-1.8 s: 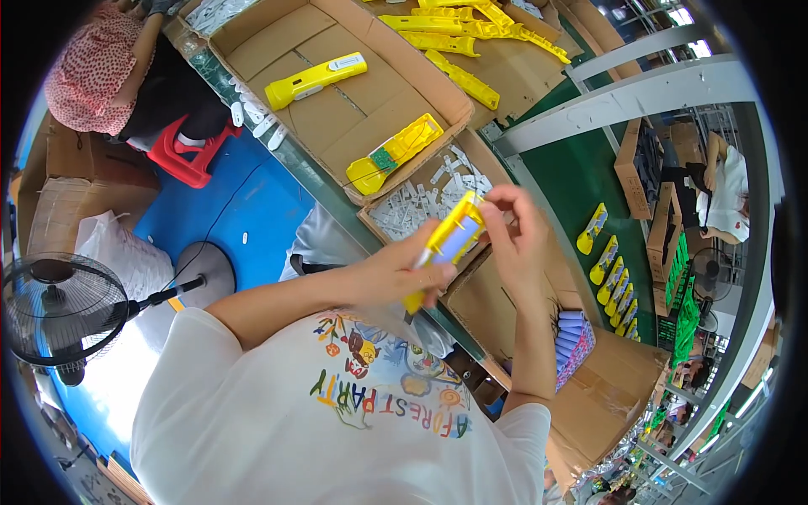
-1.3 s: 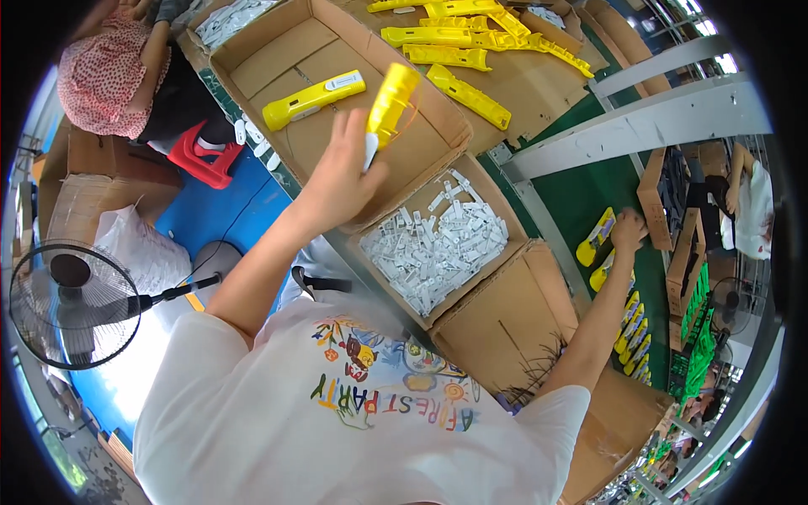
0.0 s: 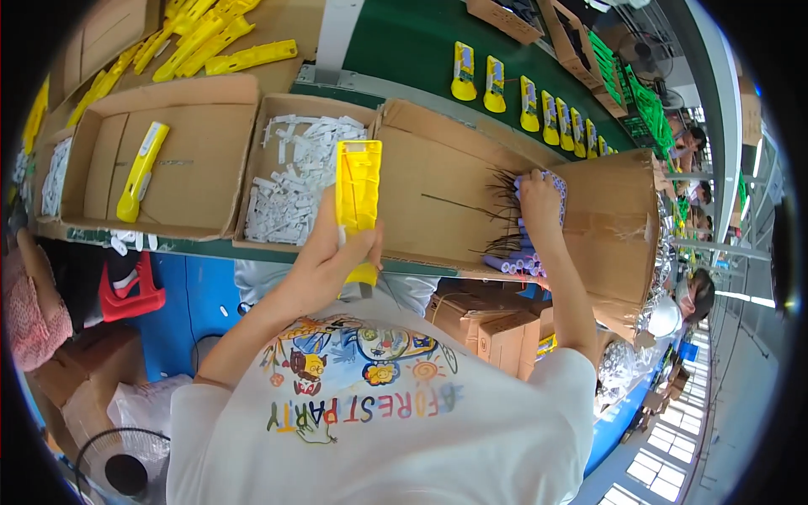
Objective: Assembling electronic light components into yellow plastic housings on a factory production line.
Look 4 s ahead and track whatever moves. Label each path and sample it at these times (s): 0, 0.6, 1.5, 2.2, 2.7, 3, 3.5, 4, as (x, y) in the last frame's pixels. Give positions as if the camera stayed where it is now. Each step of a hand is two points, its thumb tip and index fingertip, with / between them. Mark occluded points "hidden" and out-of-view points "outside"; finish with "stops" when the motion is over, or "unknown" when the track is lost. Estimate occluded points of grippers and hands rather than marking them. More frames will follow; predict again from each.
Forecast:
yellow flashlight housing: (359, 210) (356, 217) (239, 224) (295, 228) (295, 221) (440, 97) (452, 94) (471, 88)
yellow flashlight housing: hidden hidden hidden (117, 163) (117, 163) (117, 163) (179, 145) (301, 202)
purple battery with wire: hidden (519, 209) (225, 208) (293, 209) (298, 202) (456, 73) (462, 75) (473, 78)
small white plastic piece: hidden hidden (286, 118) (297, 149) (294, 160) hidden hidden hidden
left hand: (370, 235)/(365, 183) (374, 244)/(368, 196) (271, 225)/(246, 192) (323, 240)/(302, 191) (316, 224)/(311, 195) (243, 165)/(258, 148) (210, 138)/(204, 121) (307, 205)/(321, 171)
right hand: (531, 190)/(528, 184) (532, 205)/(533, 193) (295, 141)/(283, 144) (297, 144)/(287, 129) (308, 149)/(314, 137) (462, 46)/(451, 37) (409, 46)/(402, 36) (339, 197)/(328, 190)

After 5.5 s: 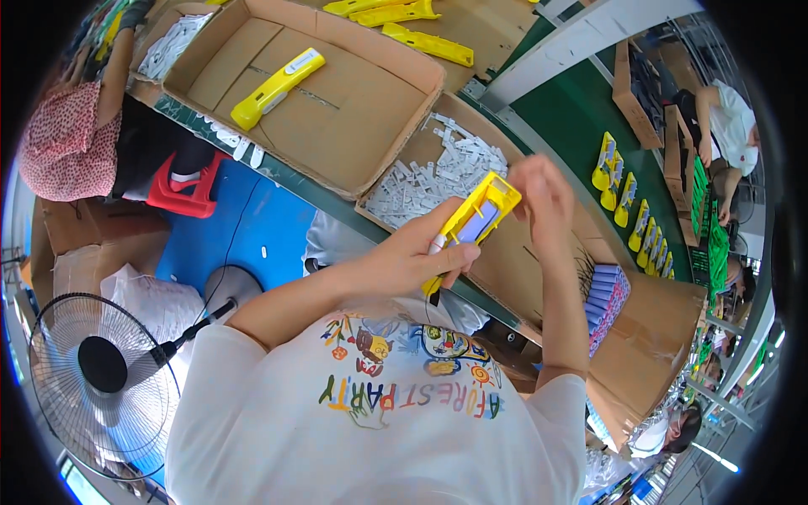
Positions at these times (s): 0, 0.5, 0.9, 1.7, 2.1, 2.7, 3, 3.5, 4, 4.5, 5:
yellow flashlight housing: (465, 234) (285, 158) (362, 187) (399, 188) (425, 202) (605, 185) (629, 194) stops
yellow flashlight housing: (278, 87) (278, 87) (278, 87) (278, 87) (278, 87) (302, 77) (443, 164) (479, 205) (488, 236) (503, 264) (508, 254)
purple battery with wire: (477, 222) (262, 133) (357, 163) (400, 168) (431, 192) (583, 182) (628, 182) stops
purple battery with wire: hidden hidden hidden hidden hidden hidden hidden (570, 338) (535, 324) (552, 289) (525, 250)
small white plastic piece: hidden hidden (460, 149) (452, 179) (440, 151) hidden hidden hidden hidden hidden hidden
left hand: (478, 258)/(482, 222) (277, 148)/(304, 118) (366, 175)/(382, 158) (410, 187)/(416, 158) (440, 218)/(444, 185) (283, 69)/(334, 52) (447, 179)/(461, 145) (476, 225)/(480, 178) (472, 253)/(492, 224) (489, 287)/(504, 249) (491, 280)/(504, 237)
right hand: (510, 180)/(514, 194) (442, 135)/(435, 130) (462, 162)/(460, 150) (458, 191)/(471, 197) (470, 155)/(481, 168) (609, 126)/(614, 116) (469, 233)/(453, 225) (479, 242)/(485, 245) (550, 335)/(550, 335) (549, 283)/(557, 263) (502, 232)/(537, 222)

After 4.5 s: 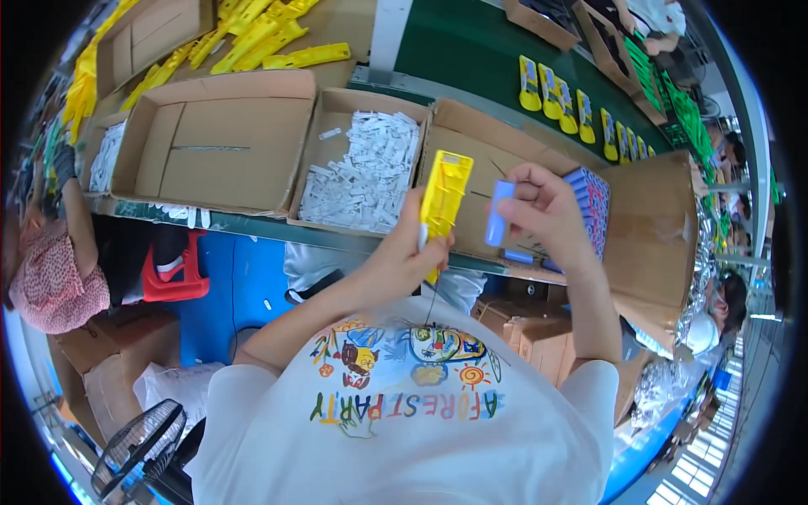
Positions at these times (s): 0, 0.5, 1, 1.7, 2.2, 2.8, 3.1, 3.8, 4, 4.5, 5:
yellow flashlight housing: (441, 212) (439, 201) (415, 220) (282, 200) (343, 197) (471, 91) (547, 109) (557, 97) stops
yellow flashlight housing: hidden hidden (171, 149) (171, 149) (171, 149) (171, 149) (152, 147) (416, 181) (413, 187) (439, 227) (417, 217)
purple battery with wire: (499, 213) (444, 187) (420, 221) (260, 177) (334, 177) (482, 71) (507, 75) (554, 87) stops
purple battery with wire: (519, 256) (519, 256) (519, 256) (519, 256) (519, 256) (519, 256) (519, 256) (512, 226) (510, 216) (503, 190) (419, 177)
left hand: (442, 241)/(441, 199) (441, 234)/(434, 188) (420, 244)/(388, 193) (275, 181)/(307, 179) (349, 188)/(360, 181) (190, 139)/(192, 135) (173, 160)/(157, 151) (420, 201)/(416, 158) (420, 203)/(416, 165) (440, 242)/(451, 204) (414, 232)/(423, 189)
right hand: (497, 210)/(499, 188) (426, 183)/(455, 157) (418, 159)/(422, 188) (356, 133)/(353, 130) (354, 138)/(358, 127) (497, 39)/(491, 36) (528, 61)/(526, 57) (429, 201)/(427, 194) (447, 226)/(456, 213) (518, 211)/(509, 186) (422, 229)/(403, 202)

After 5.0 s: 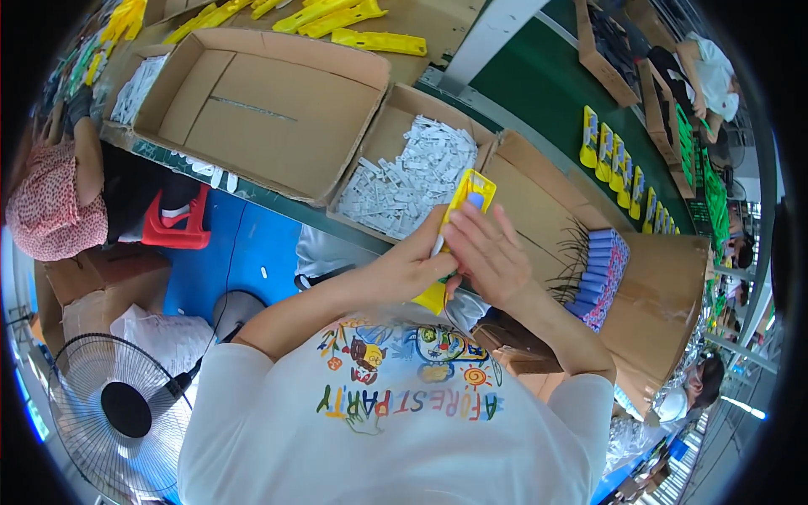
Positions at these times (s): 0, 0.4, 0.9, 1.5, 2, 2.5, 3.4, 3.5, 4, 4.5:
yellow flashlight housing: (454, 240) (341, 195) (397, 187) (420, 199) (467, 187) (605, 155) (605, 155) (605, 155) hidden hidden
purple battery with wire: (472, 206) (337, 167) (384, 163) (427, 183) (481, 170) (598, 145) hidden hidden hidden hidden
small white plastic piece: hidden hidden (432, 193) (435, 143) (486, 125) hidden hidden hidden hidden hidden
shallow cardboard tray: (263, 114) (263, 114) (263, 114) (263, 114) (263, 114) (263, 114) outside outside stops
left hand: (453, 259)/(470, 217) (344, 207)/(352, 169) (416, 188)/(403, 161) (430, 202)/(423, 171) (434, 197)/(434, 156) (218, 176)/(195, 173) outside/(148, 1) (205, 2)/(205, 4) (197, 90)/(200, 77) (213, 86)/(216, 80)
right hand: (460, 255)/(452, 226) (425, 165)/(418, 153) (427, 206)/(427, 197) (443, 155)/(467, 173) (501, 128)/(487, 119) (591, 105)/(590, 95) (473, 11)/outside (492, 19)/(534, 6) (258, 46)/(280, 38) unknown

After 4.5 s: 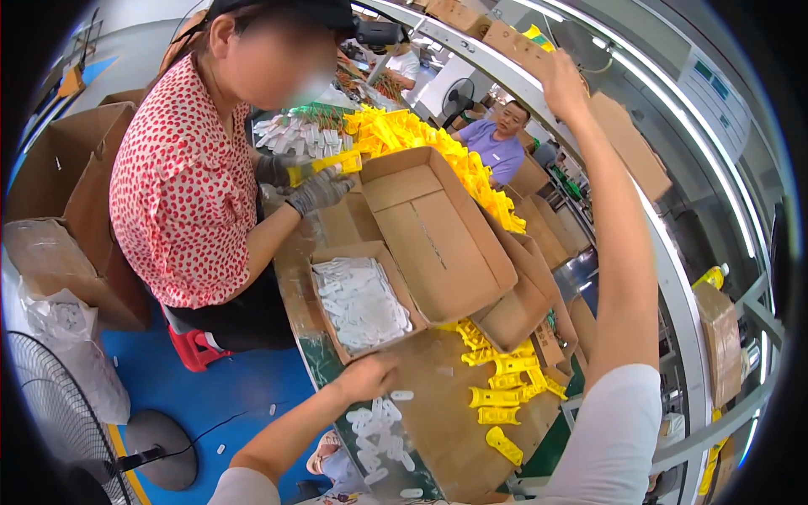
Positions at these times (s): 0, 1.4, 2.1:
cardboard box of yellow housings: (528, 53) (675, 160) outside
left hand: (394, 373)/(398, 370) outside/(505, 45) (391, 423)/(423, 400)
right hand: (542, 69)/(550, 51) (690, 235)/(740, 224) (510, 498)/(522, 501)

